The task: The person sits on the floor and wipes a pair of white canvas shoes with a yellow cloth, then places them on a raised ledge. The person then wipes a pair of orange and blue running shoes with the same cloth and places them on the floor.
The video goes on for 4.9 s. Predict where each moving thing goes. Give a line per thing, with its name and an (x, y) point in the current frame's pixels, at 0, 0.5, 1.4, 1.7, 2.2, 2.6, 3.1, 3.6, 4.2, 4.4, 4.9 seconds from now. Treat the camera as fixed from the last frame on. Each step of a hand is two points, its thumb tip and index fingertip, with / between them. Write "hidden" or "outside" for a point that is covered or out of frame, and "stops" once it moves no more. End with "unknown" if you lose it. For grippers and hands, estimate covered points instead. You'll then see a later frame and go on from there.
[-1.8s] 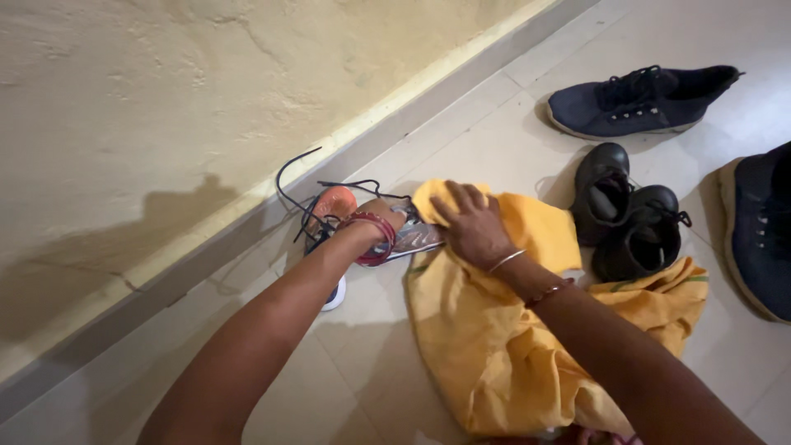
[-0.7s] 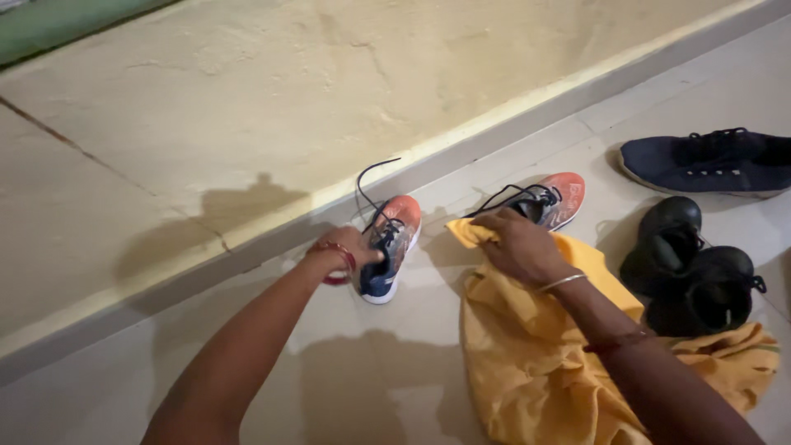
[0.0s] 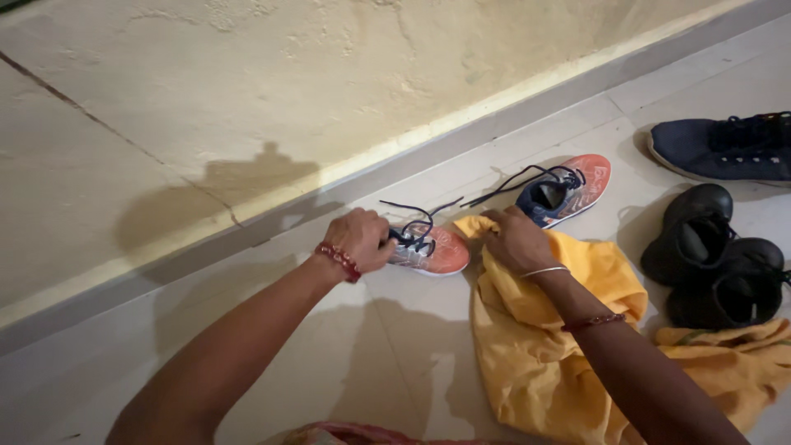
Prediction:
yellow cloth: (556, 346) (557, 347) (594, 360) (630, 318) (608, 373) (599, 326) (582, 377) (600, 364) (593, 338) (590, 343) (593, 370)
orange and blue running shoe: (420, 250) (424, 250) (455, 112) outside outside outside outside outside (580, 8) outside outside
left hand: (390, 245)/(377, 241) (421, 246)/(400, 245) (431, 103)/(430, 128) outside/(424, 5) outside outside outside outside outside outside outside
right hand: (488, 235)/(484, 216) (487, 233)/(488, 214) (538, 118)/(544, 75) outside (525, 2)/outside outside outside outside outside outside outside

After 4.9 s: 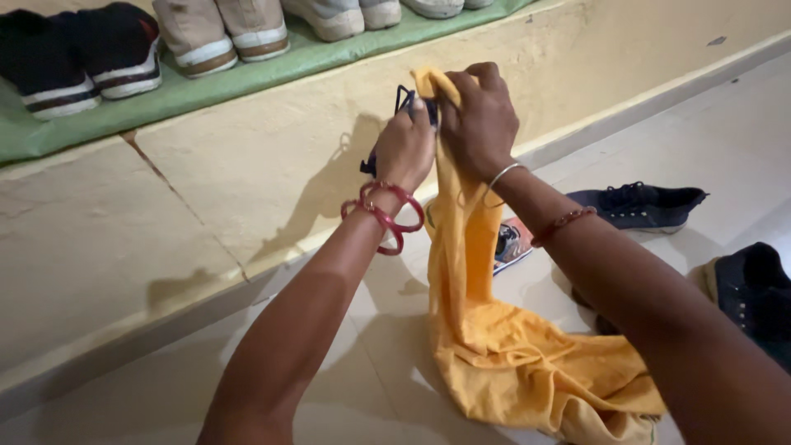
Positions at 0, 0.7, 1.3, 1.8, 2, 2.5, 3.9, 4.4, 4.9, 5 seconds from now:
yellow cloth: (494, 328) (483, 300) (480, 306) (506, 310) (495, 316) (475, 323) (429, 325) (440, 324) (454, 351) (466, 346)
orange and blue running shoe: (423, 117) (435, 124) (431, 128) (421, 140) (410, 132) (375, 135) (322, 189) (334, 188) (356, 153) (359, 177)
left hand: (419, 100)/(425, 126) (414, 107)/(424, 135) (401, 105)/(414, 131) (418, 126)/(404, 126) (419, 125)/(406, 126) (368, 112)/(358, 124) (283, 154)/(303, 174) (300, 166)/(324, 167) (333, 170)/(351, 158) (341, 177)/(357, 162)
right hand: (444, 98)/(446, 79) (463, 107)/(460, 82) (460, 122)/(453, 98) (457, 111)/(464, 79) (437, 145)/(441, 112) (430, 196)/(422, 161) (345, 131)/(348, 148) (352, 128)/(354, 88) (383, 213)/(376, 178) (405, 219)/(394, 194)

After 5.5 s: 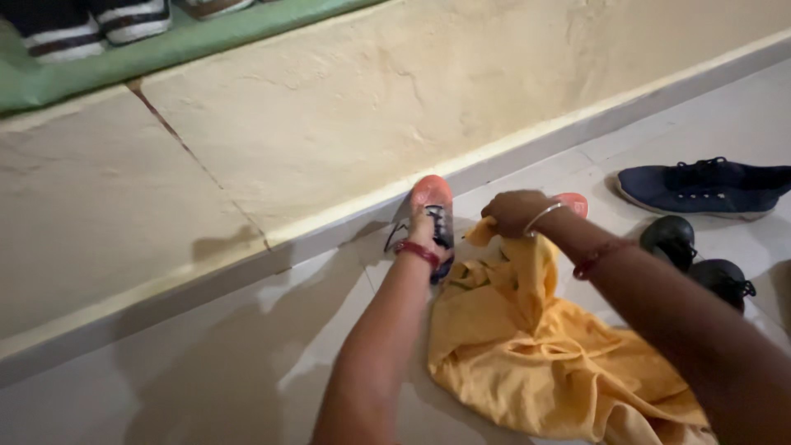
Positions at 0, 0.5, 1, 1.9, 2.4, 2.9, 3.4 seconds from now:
yellow cloth: (538, 340) (533, 346) (529, 350) (513, 334) (509, 321) (554, 314) (539, 355)
orange and blue running shoe: (434, 225) (435, 223) (430, 226) (433, 248) stops
left hand: (423, 207)/(443, 216) (422, 250)/(417, 208) (415, 228)/(410, 227) (426, 148)/(413, 156) (441, 228)/(449, 220) (449, 198)/(449, 201) (479, 188)/(477, 185)
right hand: (494, 229)/(488, 223) (484, 238)/(481, 226) (451, 240)/(456, 218) (419, 197)/(423, 179) (442, 158)/(444, 153) (564, 148)/(574, 171) (453, 216)/(456, 206)

